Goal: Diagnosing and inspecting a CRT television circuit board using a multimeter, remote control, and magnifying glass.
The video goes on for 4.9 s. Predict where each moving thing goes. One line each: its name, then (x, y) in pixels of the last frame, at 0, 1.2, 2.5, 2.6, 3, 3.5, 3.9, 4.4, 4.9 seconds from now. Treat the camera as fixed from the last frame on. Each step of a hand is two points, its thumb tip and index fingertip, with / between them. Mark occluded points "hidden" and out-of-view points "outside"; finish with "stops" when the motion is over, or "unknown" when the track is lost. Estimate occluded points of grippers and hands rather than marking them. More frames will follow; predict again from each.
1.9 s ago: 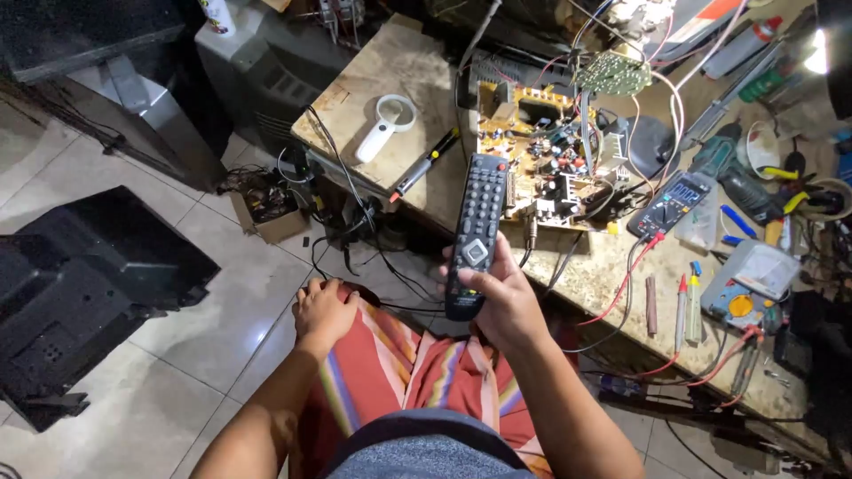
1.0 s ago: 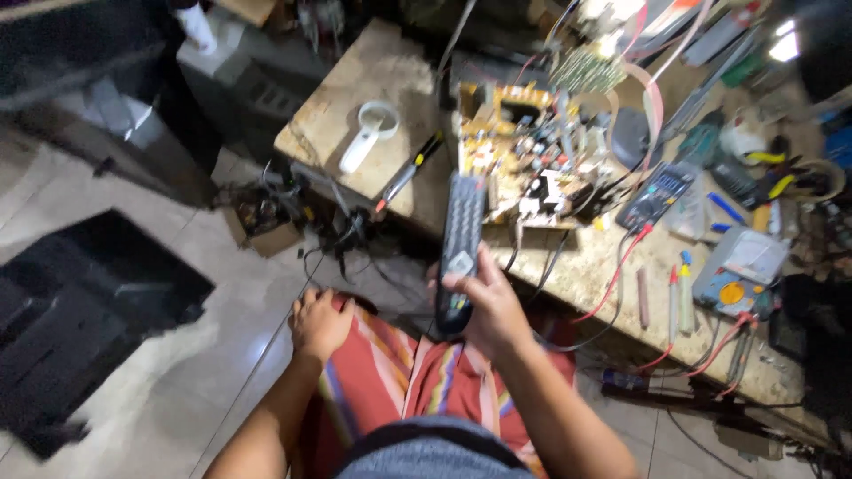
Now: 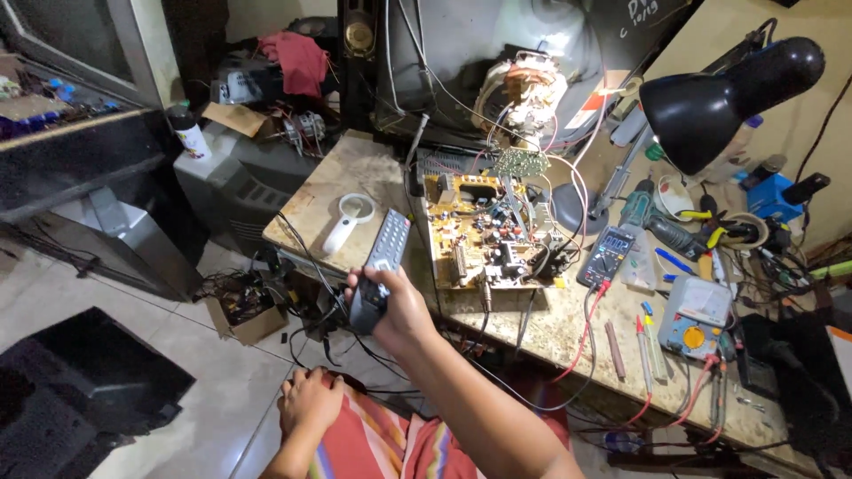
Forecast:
right hand: (372, 274)/(373, 265) (381, 266)/(363, 258) (393, 262)/(369, 256) (394, 263)/(370, 258) (395, 264)/(375, 256) (396, 265)/(373, 258) (396, 264)/(374, 258) (396, 260)/(375, 254) (390, 275)/(378, 264)

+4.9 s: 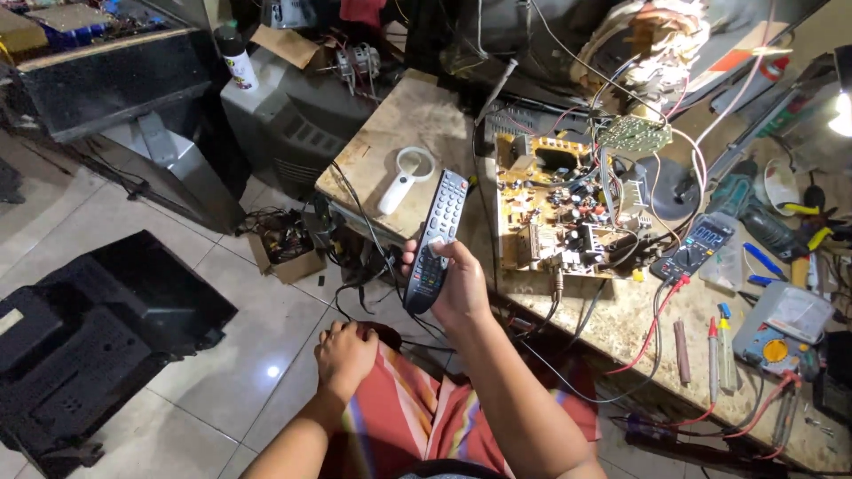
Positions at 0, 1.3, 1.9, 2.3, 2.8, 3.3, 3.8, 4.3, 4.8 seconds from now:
black TV remote control: (437, 239) (462, 374) (681, 338) (698, 343) stops
pale stick tool with yellow tip: (740, 365) (740, 365) (740, 365) (732, 365) (729, 356) (658, 328) stops
left hand: (372, 333)/(358, 334) (354, 331)/(341, 320) (375, 328)/(357, 319) (374, 326)/(359, 316) (376, 325)/(358, 321) stops
right hand: (441, 247)/(427, 232) (457, 406)/(447, 353) (657, 340)/(690, 325) (715, 378)/(726, 376) (713, 374)/(722, 381) (631, 364)/(642, 364) (631, 349)/(644, 347) stops

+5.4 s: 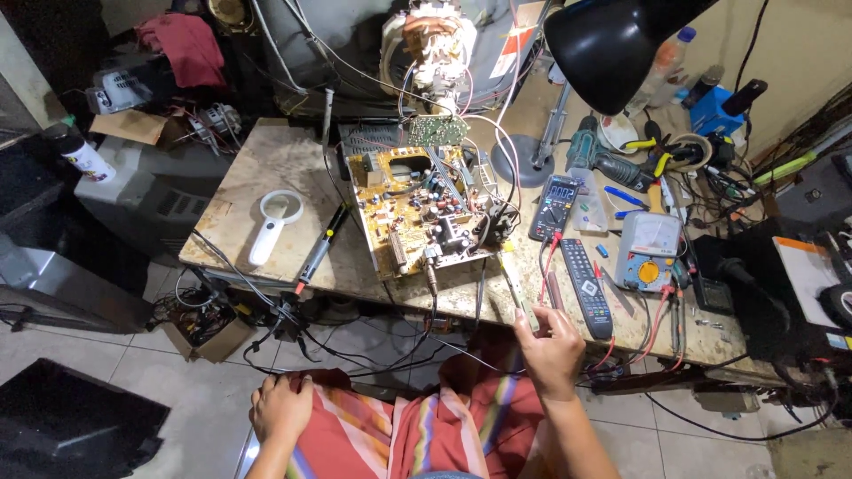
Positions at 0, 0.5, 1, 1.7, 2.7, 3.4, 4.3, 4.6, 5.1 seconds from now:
pale stick tool with yellow tip: (516, 289) (551, 297) (556, 283) (555, 275) (562, 275) (559, 273) (519, 297) stops
left hand: (308, 379)/(289, 382) (304, 380)/(283, 384) (305, 382)/(286, 387) (300, 387)/(289, 391) (331, 383)/(314, 377) (250, 371)/(236, 369) (163, 214)/(168, 233) stops
right hand: (522, 316)/(532, 310) (550, 313)/(562, 318) (552, 303)/(566, 298) (550, 286)/(559, 287) (552, 283)/(551, 285) (554, 288)/(566, 280) (519, 314)/(531, 307) stops

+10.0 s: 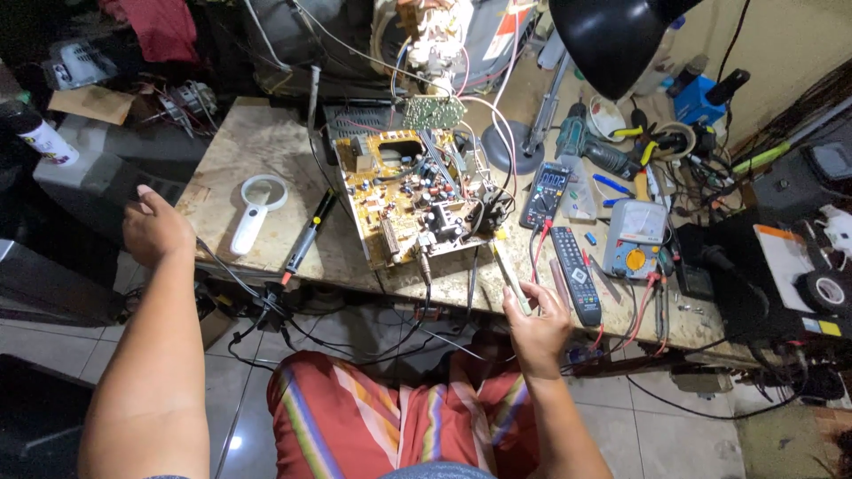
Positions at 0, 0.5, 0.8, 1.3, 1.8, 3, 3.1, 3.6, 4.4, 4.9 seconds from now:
black TV remote control: (578, 274) (578, 274) (578, 274) (578, 274) (576, 272) (586, 269) (585, 270) (584, 267) (588, 326) (489, 393)
pale stick tool with yellow tip: (510, 277) (513, 283) (571, 288) (560, 279) (561, 287) stops
left hand: (141, 188)/(153, 211) (135, 187)/(150, 212) (139, 182)/(155, 204) (135, 186)/(149, 212) (132, 194)/(151, 223) (120, 190)/(140, 219) (118, 190)/(138, 219) (117, 190)/(139, 219) (135, 203)/(146, 222) (122, 190)/(134, 219)
right hand: (509, 293)/(521, 286) (511, 299)/(524, 289) (567, 300)/(578, 296) (556, 292)/(567, 289) (580, 294)/(599, 289) (586, 287)/(619, 266) (583, 285)/(604, 274) (587, 286)/(601, 279) (584, 354)/(569, 313) (482, 422)/(462, 365)

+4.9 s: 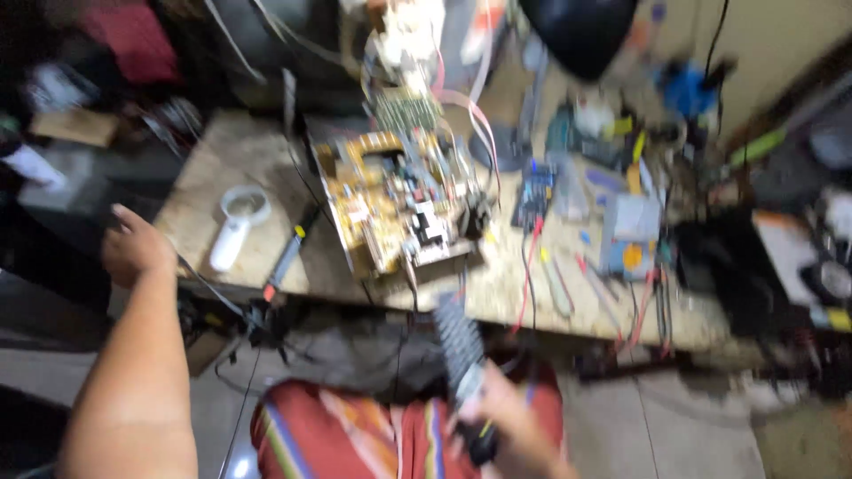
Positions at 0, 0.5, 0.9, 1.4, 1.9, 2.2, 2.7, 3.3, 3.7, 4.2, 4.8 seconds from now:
black TV remote control: (465, 373) (300, 340) (290, 294) (436, 373) (581, 286) (579, 273) (578, 264) (575, 259) (579, 267) (580, 267) (580, 277)
right hand: (471, 413)/(452, 359) (296, 360)/(288, 348) (283, 311)/(273, 303) (443, 435)/(441, 374) (576, 307)/(598, 296) (575, 289)/(594, 278) (573, 275)/(583, 272) (573, 274)/(583, 273) (580, 278)/(586, 277) (587, 281)/(603, 272) (610, 259)/(676, 240)

